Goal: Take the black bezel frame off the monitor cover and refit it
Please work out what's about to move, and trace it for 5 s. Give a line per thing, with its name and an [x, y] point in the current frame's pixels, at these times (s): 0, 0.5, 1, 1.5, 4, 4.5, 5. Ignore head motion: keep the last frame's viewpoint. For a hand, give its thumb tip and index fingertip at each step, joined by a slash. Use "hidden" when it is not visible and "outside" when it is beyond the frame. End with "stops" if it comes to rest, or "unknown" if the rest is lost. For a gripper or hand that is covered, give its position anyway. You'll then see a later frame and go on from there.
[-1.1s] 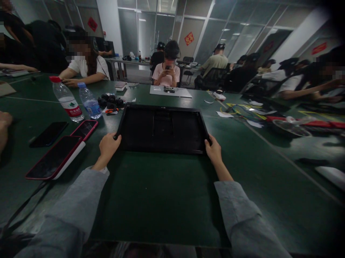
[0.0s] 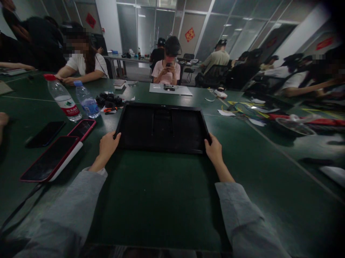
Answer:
black monitor bezel frame: [163, 126] [160, 126] [161, 126] [161, 126] hidden [271, 113] [208, 107]
black monitor back cover: [163, 128] [160, 127] [161, 127] [161, 127] [264, 140] stops
left hand: [120, 133]/[119, 134] [116, 132]/[114, 131] [126, 134]/[121, 124] [116, 131]/[115, 126] [110, 132]/[108, 132] [111, 132]/[108, 133] [112, 129]/[109, 127]

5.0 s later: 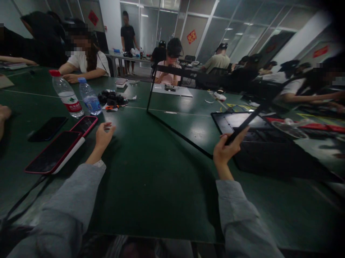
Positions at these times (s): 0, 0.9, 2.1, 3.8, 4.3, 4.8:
black monitor bezel frame: [208, 108] [157, 128] [156, 132] [160, 127] [165, 103] [165, 96]
black monitor back cover: [259, 141] [259, 141] [259, 141] [258, 141] [253, 138] [219, 133]
left hand: [114, 126]/[111, 124] [116, 131]/[116, 129] [117, 133]/[114, 131] [131, 140]/[127, 137] [129, 131]/[125, 130] [127, 129]/[123, 129]
right hand: [225, 136]/[246, 127] [196, 142]/[200, 133] [198, 143]/[197, 135] [276, 164]/[306, 174] [244, 156]/[271, 167] unknown

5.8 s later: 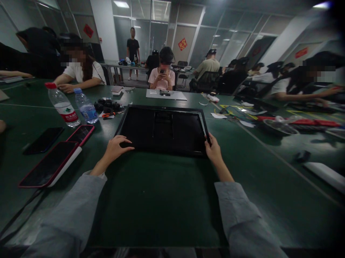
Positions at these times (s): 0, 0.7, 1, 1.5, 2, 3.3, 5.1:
black monitor bezel frame: [164, 130] [164, 130] [164, 130] [160, 131] [159, 131] [159, 132] [241, 134]
black monitor back cover: [164, 130] [164, 131] [164, 131] [160, 131] [159, 132] [159, 133] [237, 136]
left hand: [133, 147]/[130, 143] [135, 149]/[134, 145] [127, 139]/[124, 132] [118, 139]/[115, 135] [117, 140]/[114, 141] [116, 137]/[115, 138] [108, 139]/[107, 140]
right hand: [205, 141]/[207, 132] [206, 142]/[209, 134] [205, 142]/[207, 134] [201, 143]/[202, 135] [202, 142]/[203, 134] [199, 143]/[201, 136] [258, 157]/[286, 161]

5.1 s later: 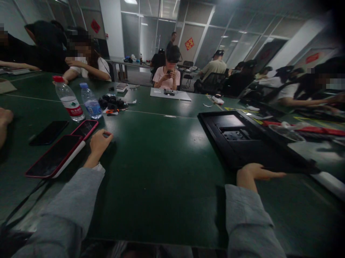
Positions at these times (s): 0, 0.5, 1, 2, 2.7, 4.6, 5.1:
black monitor bezel frame: [245, 138] [241, 130] [234, 121] [157, 133] [158, 135] [169, 112] [165, 82]
left hand: [112, 135]/[110, 136] [112, 135]/[110, 136] [113, 136]/[110, 136] [115, 133]/[116, 135] [117, 136]/[116, 136] [132, 134]/[127, 134] [124, 127]/[121, 130]

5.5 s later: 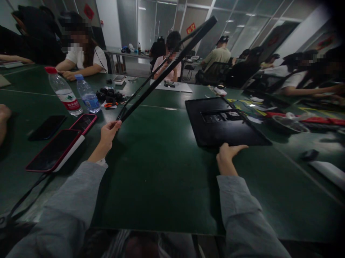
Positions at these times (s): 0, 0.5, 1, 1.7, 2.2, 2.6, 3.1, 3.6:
black monitor bezel frame: [164, 71] [173, 91] [166, 121] stops
left hand: [122, 121]/[119, 124] [126, 125]/[121, 125] [130, 135]/[126, 131] [131, 140]/[127, 136] [131, 140]/[129, 137] [122, 129]/[118, 122] [122, 129]/[120, 127] [123, 129]/[121, 127]

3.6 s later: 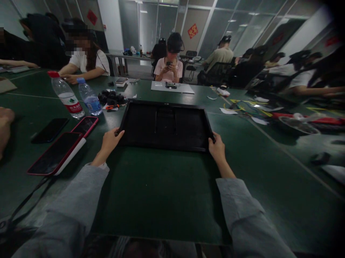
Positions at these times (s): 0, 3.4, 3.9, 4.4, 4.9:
black monitor bezel frame: [166, 125] [222, 106] [166, 123] [158, 129] [159, 132]
black monitor back cover: [166, 125] [247, 131] stops
left hand: [124, 131]/[122, 129] [114, 126]/[113, 123] [119, 127]/[118, 125] [117, 132]/[116, 129] [117, 133]/[116, 131]
right hand: [209, 138]/[210, 133] [233, 136]/[254, 125] [210, 135]/[216, 126] [201, 141]/[201, 133] [202, 141]/[201, 133]

